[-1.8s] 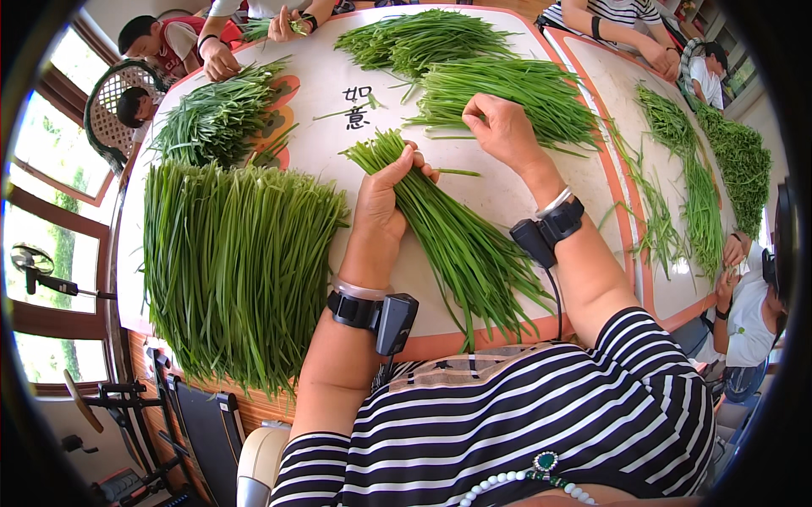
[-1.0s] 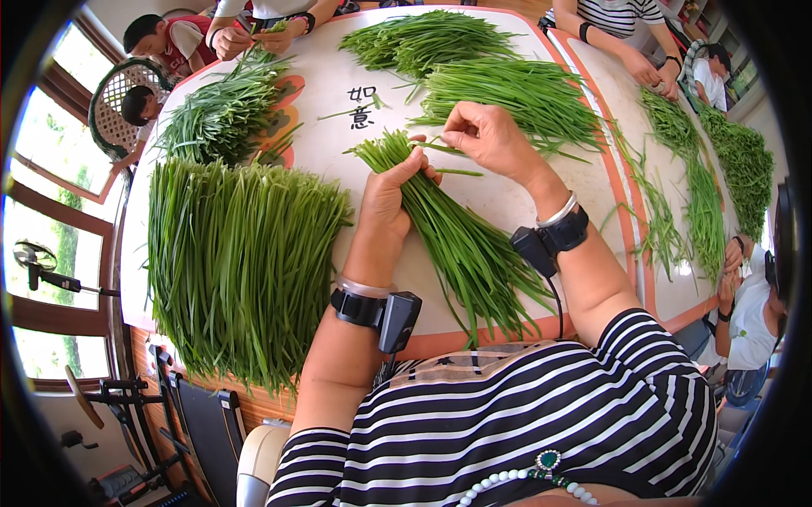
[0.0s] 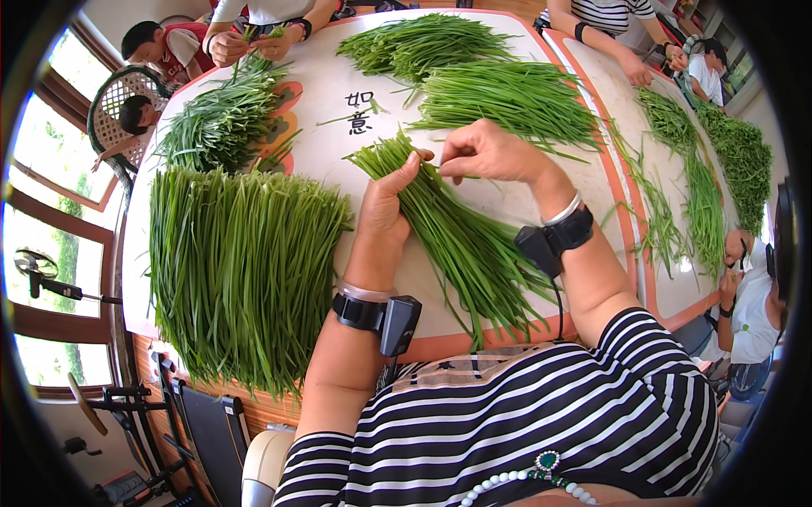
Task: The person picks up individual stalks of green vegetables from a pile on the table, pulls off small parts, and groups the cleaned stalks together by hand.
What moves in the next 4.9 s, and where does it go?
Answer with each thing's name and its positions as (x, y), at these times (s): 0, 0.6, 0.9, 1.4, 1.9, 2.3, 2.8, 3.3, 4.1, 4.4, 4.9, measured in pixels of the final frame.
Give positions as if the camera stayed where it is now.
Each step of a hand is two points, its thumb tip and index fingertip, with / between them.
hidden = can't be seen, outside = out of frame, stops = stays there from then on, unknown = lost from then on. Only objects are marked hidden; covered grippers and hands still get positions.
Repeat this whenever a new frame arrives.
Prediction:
thick bunch of garlic chives: (447, 231) (448, 231) (445, 231) (449, 230) (446, 232) (429, 245) (429, 255) (426, 245) (425, 252) stops
loose pile of garlic chives: (507, 100) (507, 100) (507, 100) (502, 103) (507, 137) stops
left hand: (416, 155)/(426, 152) (412, 154)/(412, 141) (406, 152)/(411, 155) (412, 155)/(414, 159) (411, 152)/(420, 158) (392, 150)/(401, 155) (393, 162)/(400, 165) (410, 169)/(417, 162) (400, 172)/(406, 169) (398, 168)/(404, 167) (394, 167)/(400, 165)
right hand: (444, 157)/(449, 161) (456, 133)/(460, 130) (448, 112)/(454, 100) (468, 77)/(485, 68) (480, 122)/(490, 106) (471, 140)/(470, 126) (470, 163)/(474, 159) (440, 179)/(443, 176) (467, 156)/(470, 150) (474, 142)/(477, 141) (470, 153)/(472, 151)

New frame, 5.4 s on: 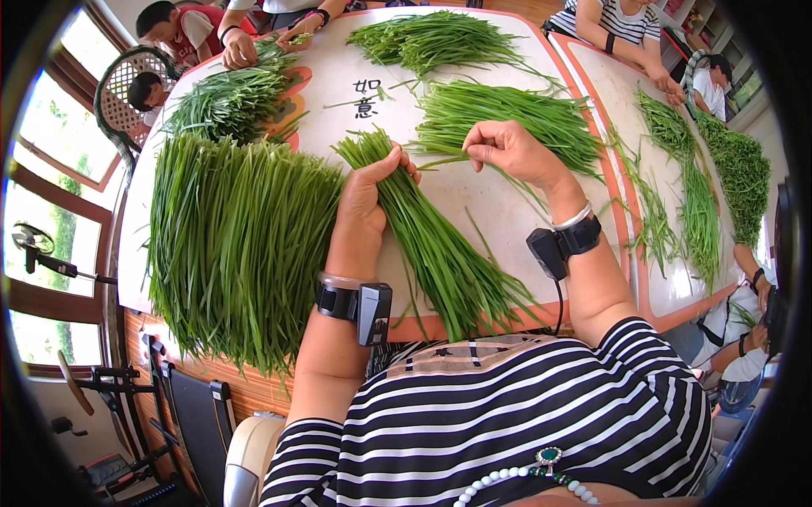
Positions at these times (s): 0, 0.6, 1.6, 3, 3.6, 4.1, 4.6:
left hand: (398, 147)/(400, 145) (405, 148)/(413, 147) (404, 148)/(405, 148) (389, 144)/(403, 145) (398, 153)/(403, 153) (411, 158)/(413, 155) (361, 151)/(371, 143)
right hand: (469, 151)/(469, 155) (436, 178)/(428, 176) (462, 147)/(463, 142) (454, 132)/(460, 134) (456, 154)/(458, 149) (448, 139)/(449, 135) (430, 206)/(437, 199)

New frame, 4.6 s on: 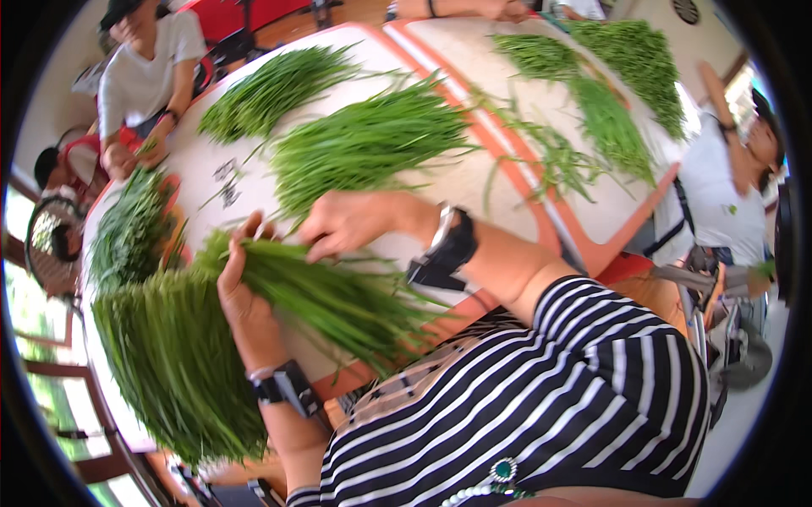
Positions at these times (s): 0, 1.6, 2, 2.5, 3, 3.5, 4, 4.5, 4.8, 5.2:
thick bunch of garlic chives: (320, 292) (324, 283) (290, 311) (319, 288) (327, 291) (134, 437) (156, 349) (167, 362) hidden hidden
left hand: (233, 242)/(241, 229) (267, 220)/(284, 210) (212, 247)/(227, 239) (283, 223)/(287, 217) (271, 222)/(293, 212) (61, 360)/(57, 335) (155, 289)/(108, 283) (185, 298)/(106, 276) unknown
right hand: (314, 261)/(320, 250) (303, 218)/(300, 211) (353, 179)/(351, 174) (306, 208)/(310, 204) (319, 213)/(320, 210) (317, 206)/(316, 204) (315, 212)/(314, 211) (315, 211)/(314, 210) (314, 213)/(314, 212) (319, 164)/(320, 165)

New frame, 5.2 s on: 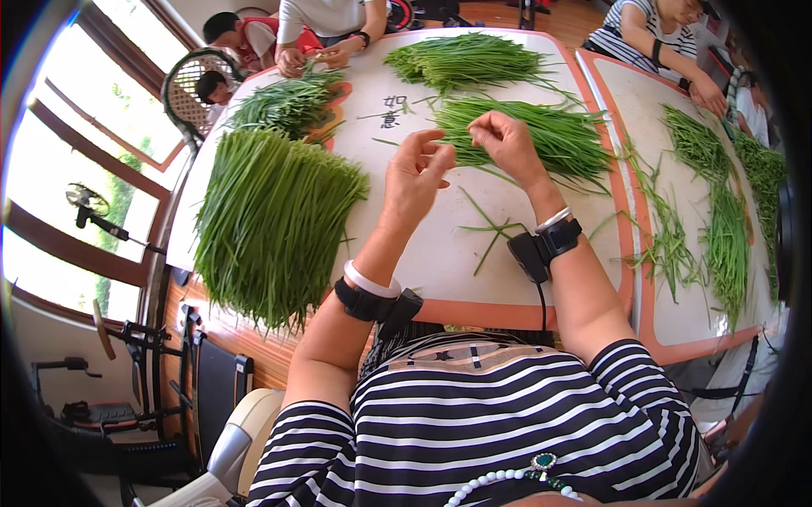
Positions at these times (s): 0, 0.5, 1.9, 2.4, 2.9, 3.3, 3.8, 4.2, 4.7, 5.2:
thin bunch of garlic chives: hidden (458, 165) (434, 197) (442, 203) (435, 201) (430, 193) (430, 178) (421, 216) (431, 219) (425, 210)
left hand: (448, 149)/(440, 132) (430, 140)/(436, 147) (412, 140)/(425, 147) (433, 146)/(439, 144) (435, 139)/(451, 137) (415, 133)/(432, 133) (362, 125)/(379, 136) (405, 130)/(418, 139) (431, 144)/(438, 143) (394, 129)/(405, 138)
right hand: (473, 133)/(473, 135) (486, 130)/(491, 128) (476, 149)/(479, 147) (467, 148)/(470, 145) (450, 152)/(457, 152) (463, 150)/(468, 160) (461, 166)/(465, 171) (467, 157)/(467, 151) (458, 148)/(459, 143) (479, 137)/(480, 128)

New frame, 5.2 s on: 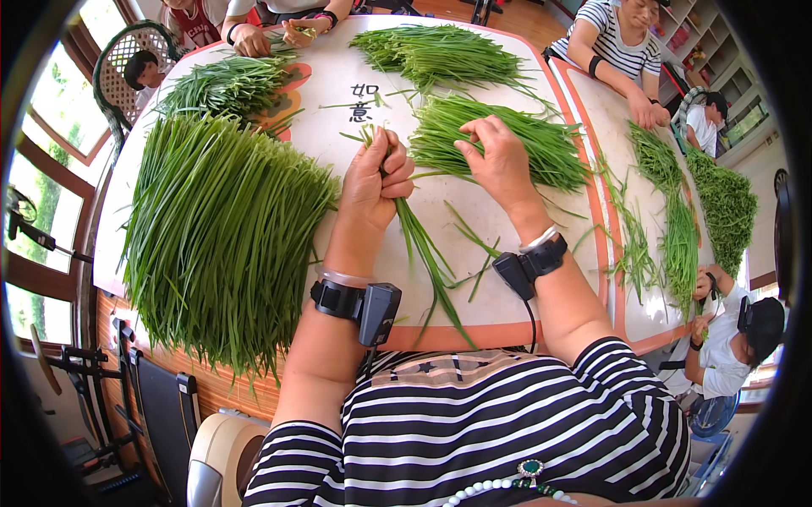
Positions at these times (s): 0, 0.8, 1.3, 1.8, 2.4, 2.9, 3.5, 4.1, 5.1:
left hand: (377, 127)/(390, 139) (401, 141)/(407, 140) (396, 140)/(407, 146) (384, 136)/(397, 144) (379, 135)/(393, 147) (374, 126)/(394, 131) (368, 124)/(381, 134) (409, 138)/(416, 150) (420, 144)/(423, 150)
right hand: (465, 142)/(468, 133) (438, 168)/(441, 163) (445, 163)/(446, 159) (452, 158)/(451, 154) (438, 170)/(441, 169) (459, 144)/(463, 141) (460, 180)/(462, 174) (458, 150)/(463, 148) (443, 151)/(447, 147)

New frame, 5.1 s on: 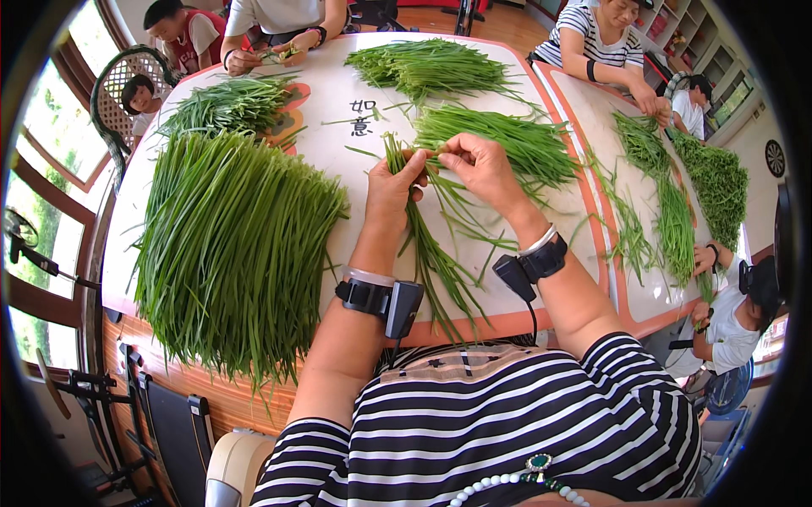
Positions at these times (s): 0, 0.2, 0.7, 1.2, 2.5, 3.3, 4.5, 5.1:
thin bunch of garlic chives: (420, 233) (423, 234) (425, 236) (432, 241) (437, 232) (436, 248) (415, 241) (417, 240)
left hand: (421, 152)/(424, 157) (427, 156)/(422, 162) (435, 159)/(429, 165) (451, 164)/(448, 170) (441, 170)/(448, 186) (432, 165)/(435, 177) (412, 153)/(416, 153) (414, 152)/(418, 153)
right hand: (442, 157)/(445, 153) (434, 158)/(436, 156) (438, 155)/(438, 160) (445, 152)/(441, 154) (453, 159)/(459, 160) (463, 141)/(470, 137) (430, 161)/(434, 156) (433, 156)/(439, 151)

